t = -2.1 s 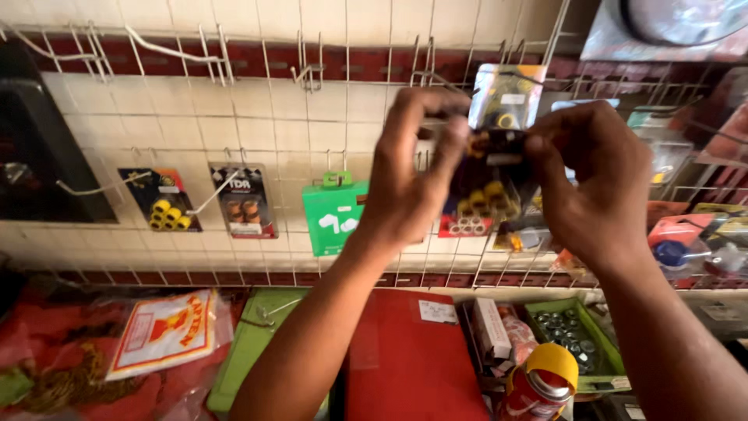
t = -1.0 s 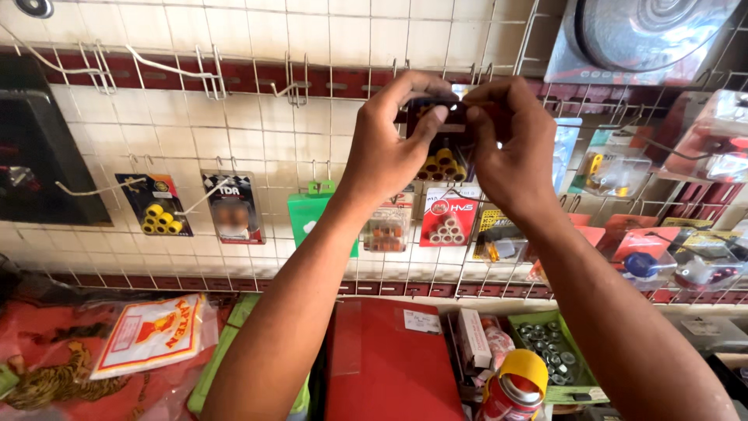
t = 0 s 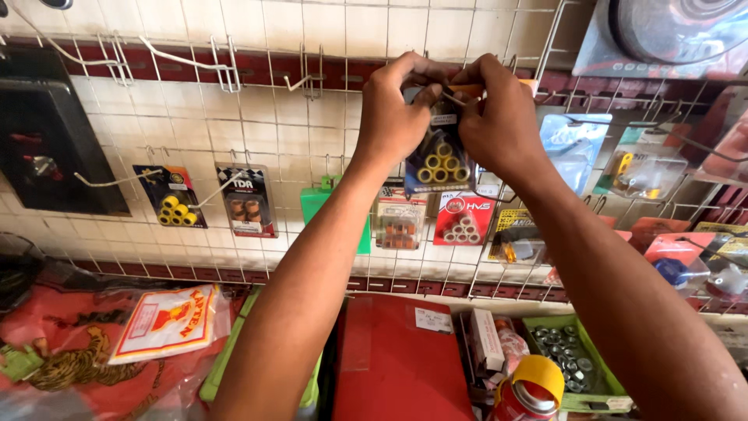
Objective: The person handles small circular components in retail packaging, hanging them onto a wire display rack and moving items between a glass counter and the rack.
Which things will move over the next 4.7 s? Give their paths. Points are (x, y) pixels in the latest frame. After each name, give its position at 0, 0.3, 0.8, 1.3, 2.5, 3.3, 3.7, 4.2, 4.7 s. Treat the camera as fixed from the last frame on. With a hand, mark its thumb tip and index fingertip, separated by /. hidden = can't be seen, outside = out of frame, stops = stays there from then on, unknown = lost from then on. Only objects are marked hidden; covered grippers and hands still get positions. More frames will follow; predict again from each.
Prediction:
dark blue and orange blister pack of yellow rollers: (441, 143) (445, 138) (441, 132) (417, 118) (423, 117) stops
left hand: (436, 88)/(445, 73) (433, 117)/(427, 127) (424, 157)/(406, 174) (409, 127)/(381, 100) (423, 93)/(434, 81) (424, 94)/(427, 77) (430, 114)/(418, 91) (493, 150)/(465, 96) (486, 135)/(464, 88)
right hand: (474, 97)/(466, 82) (470, 97)/(464, 80) (470, 90)/(467, 80) (450, 90)/(451, 82) (424, 160)/(421, 126) (431, 171)/(423, 130) (518, 146)/(503, 120) (508, 150)/(532, 97) (505, 157)/(531, 104)

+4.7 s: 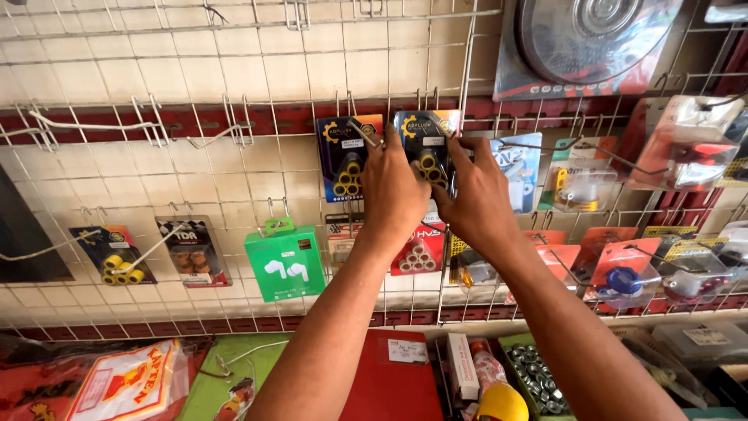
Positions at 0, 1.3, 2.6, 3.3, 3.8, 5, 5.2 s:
left hand: (415, 168)/(388, 126) (474, 271)/(472, 224) outside unknown
right hand: (435, 187)/(449, 135) (530, 281)/(543, 239) unknown

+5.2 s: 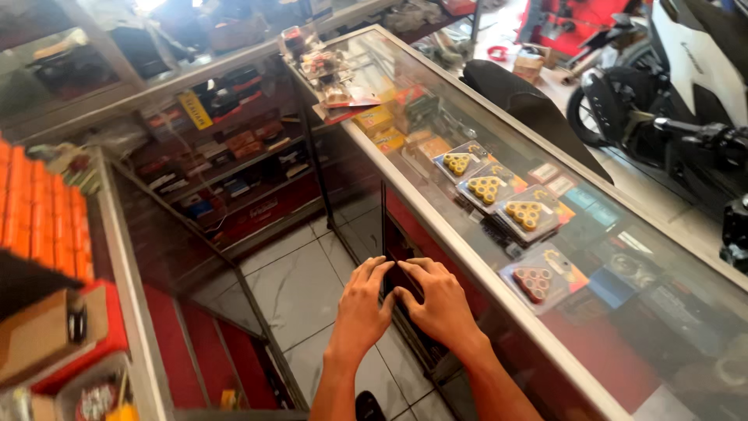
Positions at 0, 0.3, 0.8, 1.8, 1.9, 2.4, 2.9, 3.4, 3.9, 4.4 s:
dark blue and orange blister pack of yellow rollers: (460, 161) (460, 161) (460, 161) (444, 181) (440, 181) (427, 161) (419, 159) (400, 176) (396, 202) (369, 240)
left hand: (393, 293)/(388, 261) (397, 278)/(393, 250) (413, 250)/(416, 227) (449, 190)/(437, 178) (444, 186)/(439, 179) (433, 162)/(432, 158) (434, 159)/(434, 159) (408, 190)/(409, 189) (395, 211)/(406, 206) (367, 245)/(373, 243)
right hand: (399, 291)/(402, 264) (405, 278)/(410, 254) (424, 246)/(433, 224) (426, 204)/(451, 176) (426, 203)/(449, 179) (444, 163)/(452, 143) (436, 158)/(440, 150) (422, 170)/(425, 170) (413, 186)/(418, 188) (380, 221)/(383, 223)

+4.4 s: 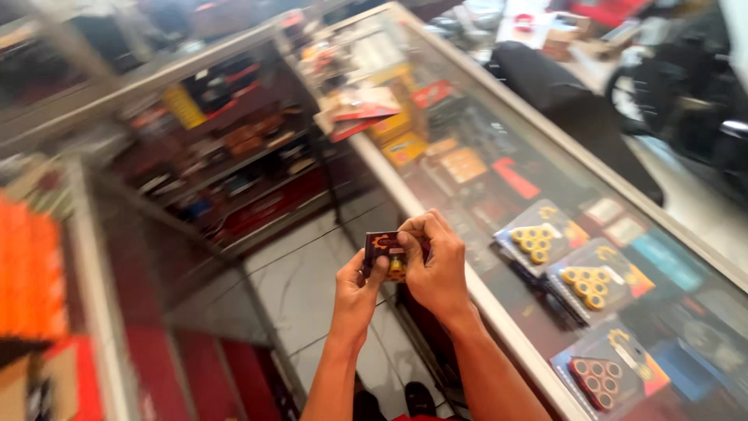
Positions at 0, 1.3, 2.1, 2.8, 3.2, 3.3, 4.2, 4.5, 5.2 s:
dark blue and orange blister pack of yellow rollers: (390, 257) outside outside hidden hidden hidden hidden hidden hidden
left hand: (386, 256)/(393, 251) outside outside unknown
right hand: (404, 232)/(407, 235) outside outside unknown

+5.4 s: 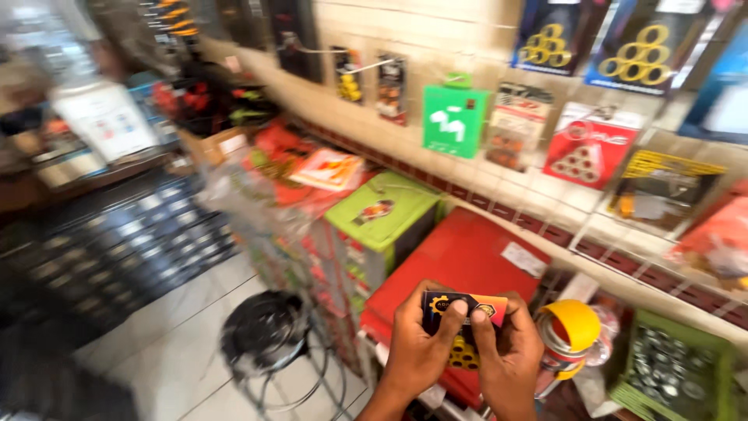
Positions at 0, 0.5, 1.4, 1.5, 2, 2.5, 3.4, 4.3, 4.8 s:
dark blue and orange blister pack of yellow rollers: (463, 330) (457, 258) (510, 59) (526, 28) (519, 16) (521, 26) (528, 17) (531, 19) (536, 18)
left hand: (462, 303)/(453, 310) (454, 231)/(450, 236) (485, 12)/(503, 7) outside outside outside outside (519, 11)/outside (512, 43)/(501, 19)
right hand: (478, 312)/(480, 308) (481, 252)/(486, 244) (556, 26)/(557, 19) outside outside outside outside (540, 19)/outside (527, 67)/outside

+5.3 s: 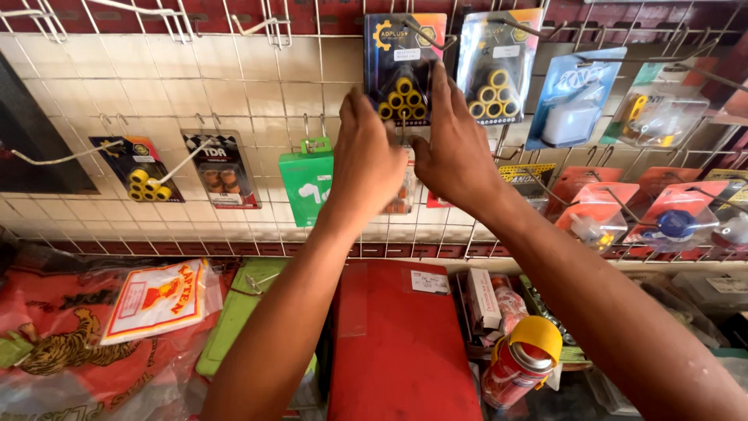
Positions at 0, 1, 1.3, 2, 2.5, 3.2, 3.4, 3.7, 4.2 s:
left hand: (392, 134)/(356, 80) (351, 197)/(298, 148) (355, 197)/(297, 150) (423, 240)/(433, 203) (460, 210)/(483, 172) (457, 215)/(480, 177) (469, 219)/(491, 182) (519, 226)/(540, 183) (511, 217)/(532, 184)
right hand: (420, 143)/(447, 60) (414, 235)/(415, 176) (404, 251)/(387, 199) (460, 253)/(447, 201) (533, 223)/(515, 197) (552, 231)/(537, 194) (601, 249)/(609, 235) (585, 243)/(679, 204) (591, 236)/(646, 191)

